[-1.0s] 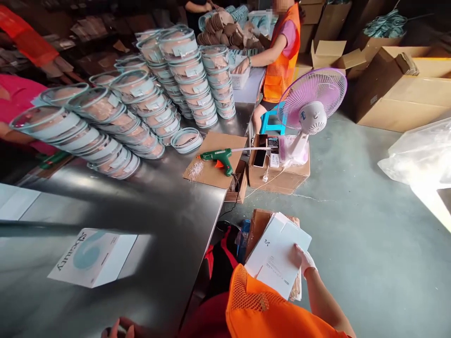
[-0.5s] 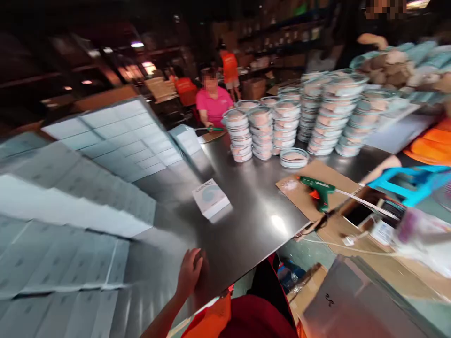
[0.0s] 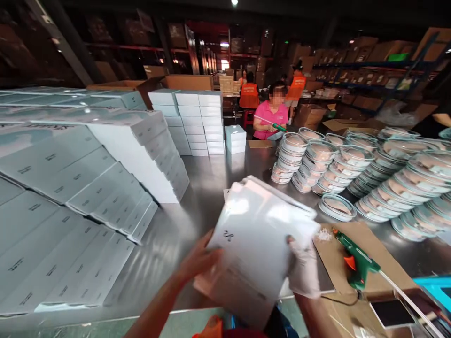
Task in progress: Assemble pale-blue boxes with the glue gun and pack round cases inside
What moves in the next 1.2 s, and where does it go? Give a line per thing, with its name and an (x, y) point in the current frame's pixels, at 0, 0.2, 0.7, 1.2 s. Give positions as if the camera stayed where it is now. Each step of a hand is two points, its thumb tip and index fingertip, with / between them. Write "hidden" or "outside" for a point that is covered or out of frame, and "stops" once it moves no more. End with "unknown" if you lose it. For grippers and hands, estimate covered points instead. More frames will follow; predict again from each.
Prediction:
stack of flat pale-blue box blanks: (259, 249) (193, 256) (210, 266) (211, 264)
sealed pale-blue beauty box: (239, 205) (238, 201) (257, 196) (256, 198)
left hand: (223, 252)/(223, 234) (170, 252)/(179, 261) (192, 258)/(190, 261) (196, 257)/(186, 260)
right hand: (275, 228)/(273, 217) (237, 206)/(237, 201) (258, 207)/(256, 197) (257, 213)/(256, 196)

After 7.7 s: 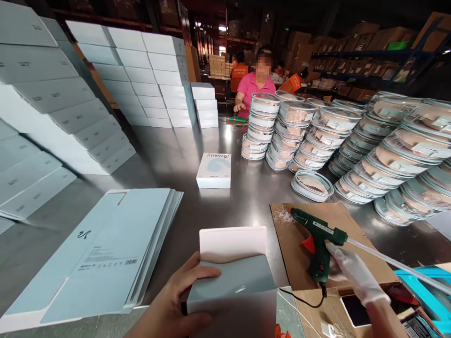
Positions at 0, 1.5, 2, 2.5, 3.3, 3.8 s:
pale-blue folding box: (233, 286) (243, 276) (232, 265) (222, 254) (226, 250) (222, 244)
round clear case with pale-blue rim: (312, 185) (312, 185) (311, 182) (291, 193) (223, 231) hidden
left hand: (200, 316)/(211, 272) (207, 286)/(204, 232) unknown
right hand: (323, 234)/(319, 240) (282, 262)/(276, 265) (313, 181)/(314, 180) unknown

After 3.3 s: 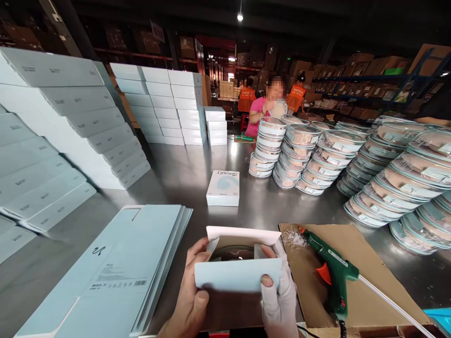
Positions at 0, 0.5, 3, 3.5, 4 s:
pale-blue folding box: (238, 277) (233, 269) (244, 266) (239, 264) (249, 236)
left hand: (201, 289)/(214, 256) (209, 276)/(216, 256) (226, 286)/(230, 255) (224, 279)/(235, 275) (199, 244)/(192, 225)
right hand: (264, 274)/(260, 246) (283, 269)/(292, 238) (277, 285)/(289, 222) (266, 273)/(252, 267) (268, 257)/(264, 232)

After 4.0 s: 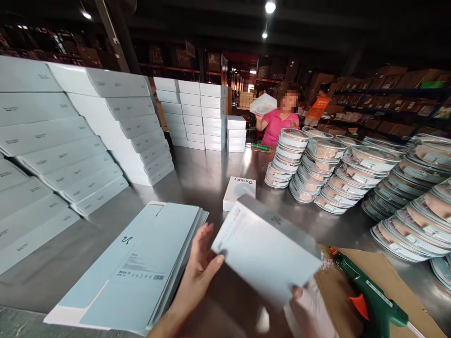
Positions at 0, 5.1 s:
pale-blue folding box: (266, 251) (242, 188)
left hand: (217, 251)/(211, 230) outside/(227, 314)

